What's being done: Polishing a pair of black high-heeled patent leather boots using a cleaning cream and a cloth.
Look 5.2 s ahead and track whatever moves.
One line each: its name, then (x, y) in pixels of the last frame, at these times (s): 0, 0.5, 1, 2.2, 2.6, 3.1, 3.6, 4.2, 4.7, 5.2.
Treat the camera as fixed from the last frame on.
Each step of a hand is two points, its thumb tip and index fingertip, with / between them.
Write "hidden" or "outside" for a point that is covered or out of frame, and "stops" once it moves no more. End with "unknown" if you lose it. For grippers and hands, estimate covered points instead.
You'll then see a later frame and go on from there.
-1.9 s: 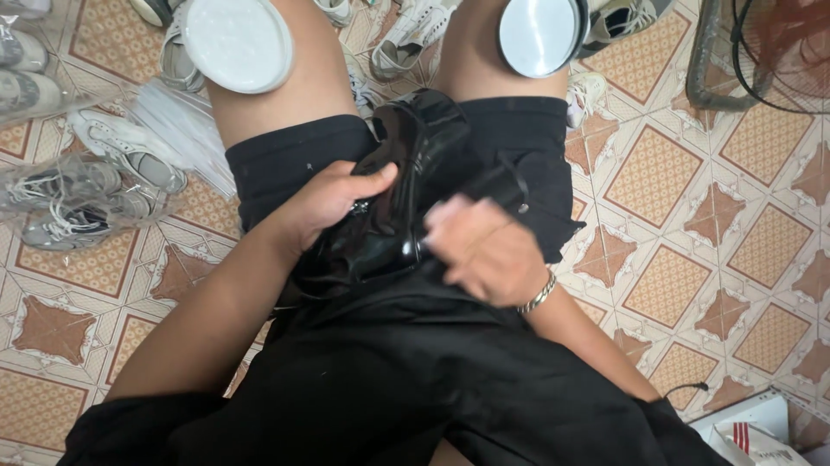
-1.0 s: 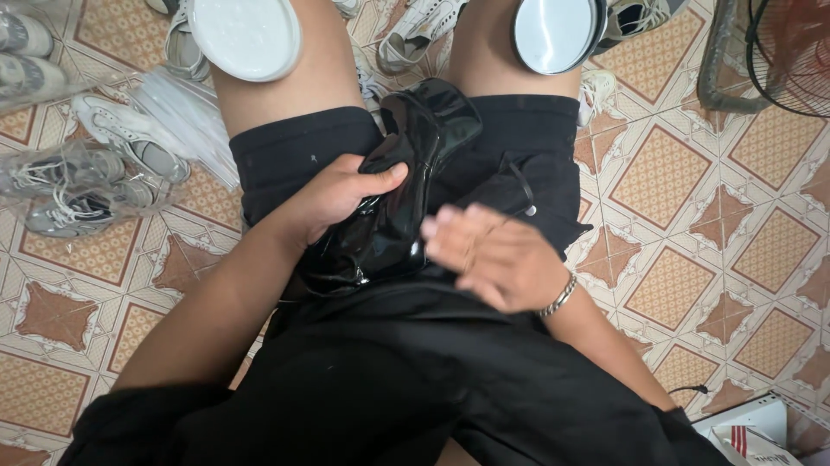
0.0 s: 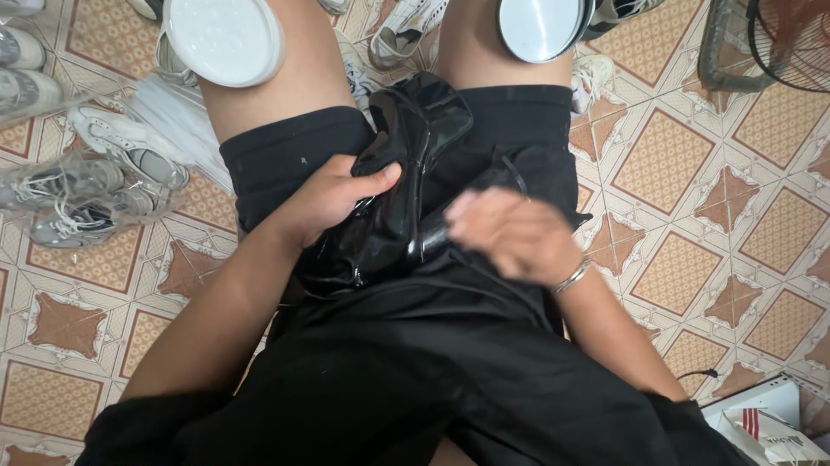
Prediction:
black patent high-heeled boot: (392, 194) (388, 198) (405, 233) (434, 242) (437, 241) (436, 243) (434, 242) (433, 243) (428, 248) (426, 244)
left hand: (394, 172)/(403, 188) (394, 170)/(403, 188) (398, 212)/(413, 214) (441, 223)/(437, 235) (444, 225)/(437, 238) (443, 226)/(432, 240) (444, 226)/(439, 236) (442, 225)/(439, 238) (435, 234)/(433, 246) (436, 228)/(430, 244)
right hand: (477, 249)/(450, 240) (483, 219)/(468, 212) (556, 188)/(555, 172) (510, 190)/(495, 162) (506, 174)/(487, 140) (503, 169)/(488, 128) (474, 160)/(461, 120) (511, 231)/(493, 175) (430, 156)/(435, 137) (457, 164)/(445, 133)

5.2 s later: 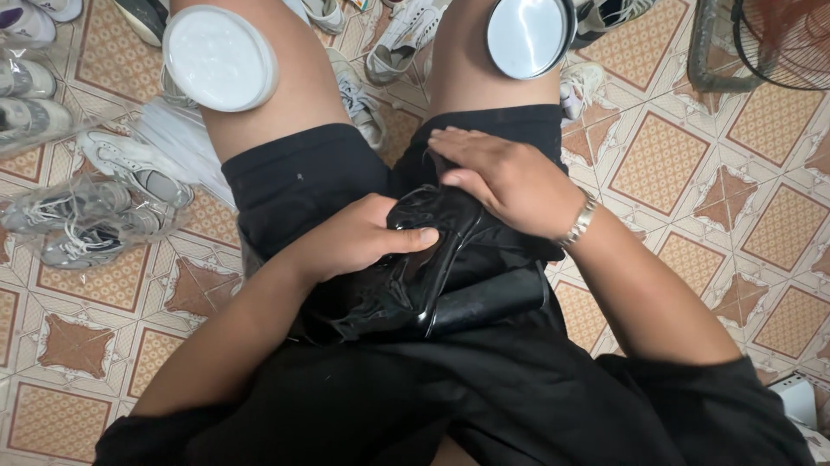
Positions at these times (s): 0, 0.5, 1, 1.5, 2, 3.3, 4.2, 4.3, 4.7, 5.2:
black patent high-heeled boot: (423, 256) (420, 253) (414, 254) (416, 252) (377, 184) (381, 188) (392, 204) (391, 203) (384, 194) (389, 200)
white jar of cleaning cream: (219, 58) (219, 58) (219, 58) (219, 58) (219, 58) (219, 58) (221, 107) (239, 98) (563, 47) (547, 63)
black jar lid with white lining: (530, 35) (530, 35) (530, 35) (530, 35) (530, 35) (528, 62) (534, 64) (534, 64) (534, 64) hidden
left hand: (432, 241)/(427, 256) (429, 234)/(429, 245) (419, 237)/(421, 251) (412, 238)/(420, 252) (363, 166)/(381, 173) (366, 160)/(385, 170) (372, 177)/(376, 152) (372, 175)/(363, 145) (373, 167)/(396, 169) (373, 169)/(396, 177)
right hand: (449, 178)/(437, 148) (476, 197)/(463, 161) (417, 172)/(410, 155) (532, 230)/(521, 217) (474, 117)/(622, 4) (501, 111)/(591, 56) (246, 159)/(137, 21) (258, 150)/outside (520, 85)/outside (492, 99)/(637, 8)

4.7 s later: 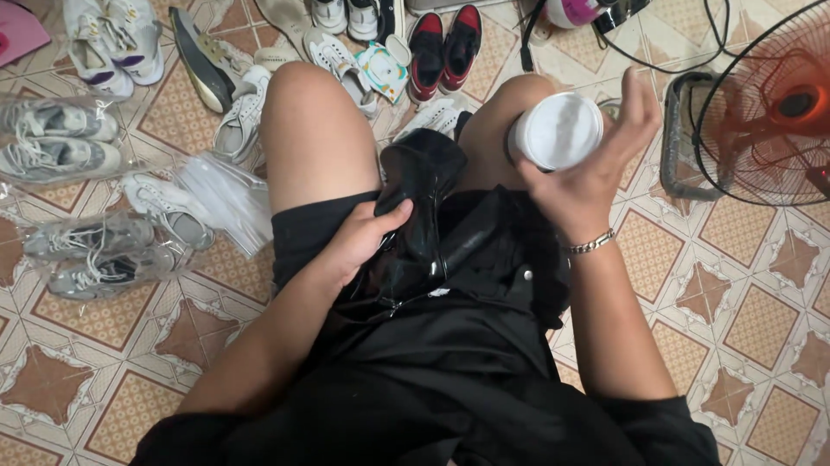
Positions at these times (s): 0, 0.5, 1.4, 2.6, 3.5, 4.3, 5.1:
black patent high-heeled boot: (410, 230) (413, 236) (403, 257) (399, 259) (479, 220) (501, 243) (497, 245)
white jar of cleaning cream: (559, 132) (546, 144) (303, 125) (304, 99) stops
left hand: (405, 205)/(421, 213) (405, 207)/(420, 219) (407, 218)/(419, 226) (405, 213)/(420, 226) (463, 284)/(448, 202) (470, 287)/(482, 217) (476, 286)/(511, 233)
right hand: (528, 154)/(634, 86) (505, 164)/(611, 110) (299, 186)/(298, 42) (327, 169)/(340, 51) (570, 221)/(584, 183) (618, 238)/(579, 210) (572, 234)/(561, 209)

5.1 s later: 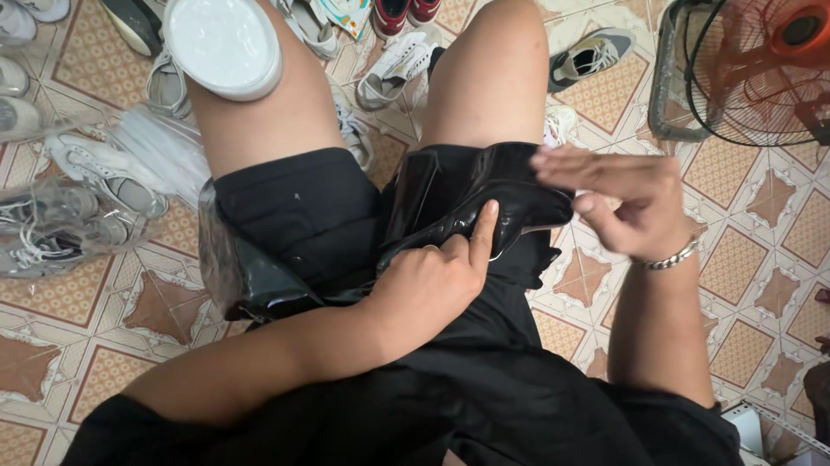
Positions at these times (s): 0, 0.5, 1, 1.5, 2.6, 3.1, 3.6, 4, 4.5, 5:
black patent high-heeled boot: (473, 217) (468, 226) (455, 234) (447, 238) (461, 241) (452, 254) (432, 258) stops
left hand: (451, 263)/(488, 204) (453, 274)/(485, 222) (421, 220)/(401, 184) (445, 250)/(427, 184) (456, 232)/(433, 179) (460, 248)/(423, 177) (383, 187)/(411, 192) (360, 174)/(420, 182) (359, 179)/(415, 177) (338, 176)/(409, 169)
right hand: (557, 208)/(544, 176) (511, 239)/(503, 209) (543, 239)/(573, 203) (490, 245)/(490, 206) (505, 237)/(500, 201) (473, 225)/(473, 162) (435, 264)/(412, 210) (401, 284)/(407, 208) (392, 260)/(418, 187) (392, 252)/(390, 182)

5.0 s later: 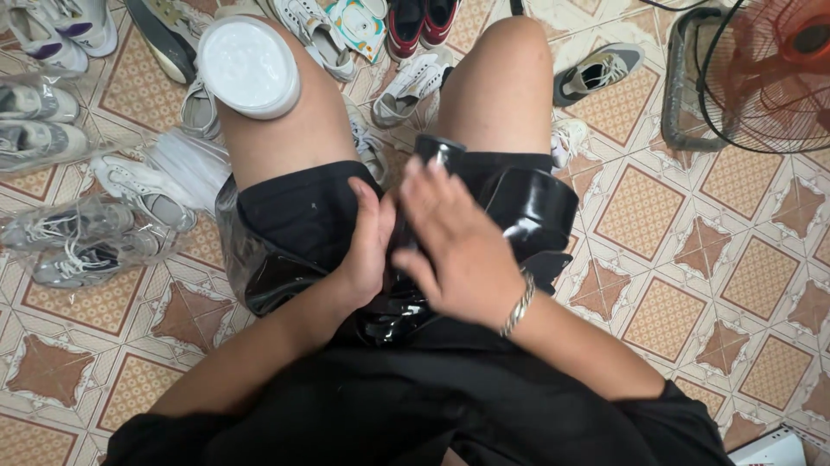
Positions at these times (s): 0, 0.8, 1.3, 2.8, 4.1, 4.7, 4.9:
black patent high-heeled boot: (447, 265) (444, 264) (442, 264) (437, 272) (440, 271) (461, 254) (463, 255)
left hand: (353, 186)/(422, 177) (359, 196)/(403, 189) (359, 196)/(408, 188) (364, 181)/(435, 187) (369, 184)/(438, 184) (449, 212)/(442, 197) (450, 217)/(445, 194)
right hand: (405, 256)/(402, 190) (439, 242)/(424, 195) (447, 243)/(419, 199) (458, 260)/(424, 226) (457, 276)/(433, 230) (525, 240)/(522, 199) (552, 256)/(539, 229)

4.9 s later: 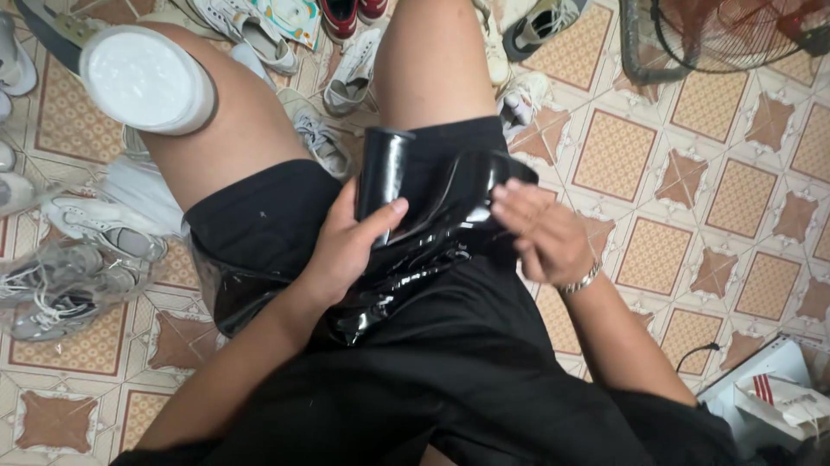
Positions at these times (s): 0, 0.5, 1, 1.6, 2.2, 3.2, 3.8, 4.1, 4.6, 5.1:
black patent high-heeled boot: (423, 242) (414, 242) (418, 239) (418, 245) (417, 228) (423, 231) (419, 237) (418, 238) (418, 235) (389, 259)
left hand: (401, 207)/(395, 183) (399, 205)/(390, 177) (398, 205)/(392, 185) (395, 205)/(391, 189) (376, 196)/(391, 204) (383, 194)/(411, 204) (371, 204)/(373, 205) (375, 207)/(372, 204) (373, 202)/(369, 202) (352, 215)/(361, 226)
right hand: (513, 228)/(495, 203) (449, 218)/(430, 189) (510, 236)/(524, 204) (454, 247)/(450, 209) (538, 218)/(550, 194) (509, 219)/(529, 211) (504, 213)/(509, 198) (499, 213)/(504, 194) (499, 214)/(487, 194) (533, 63)/(537, 50)

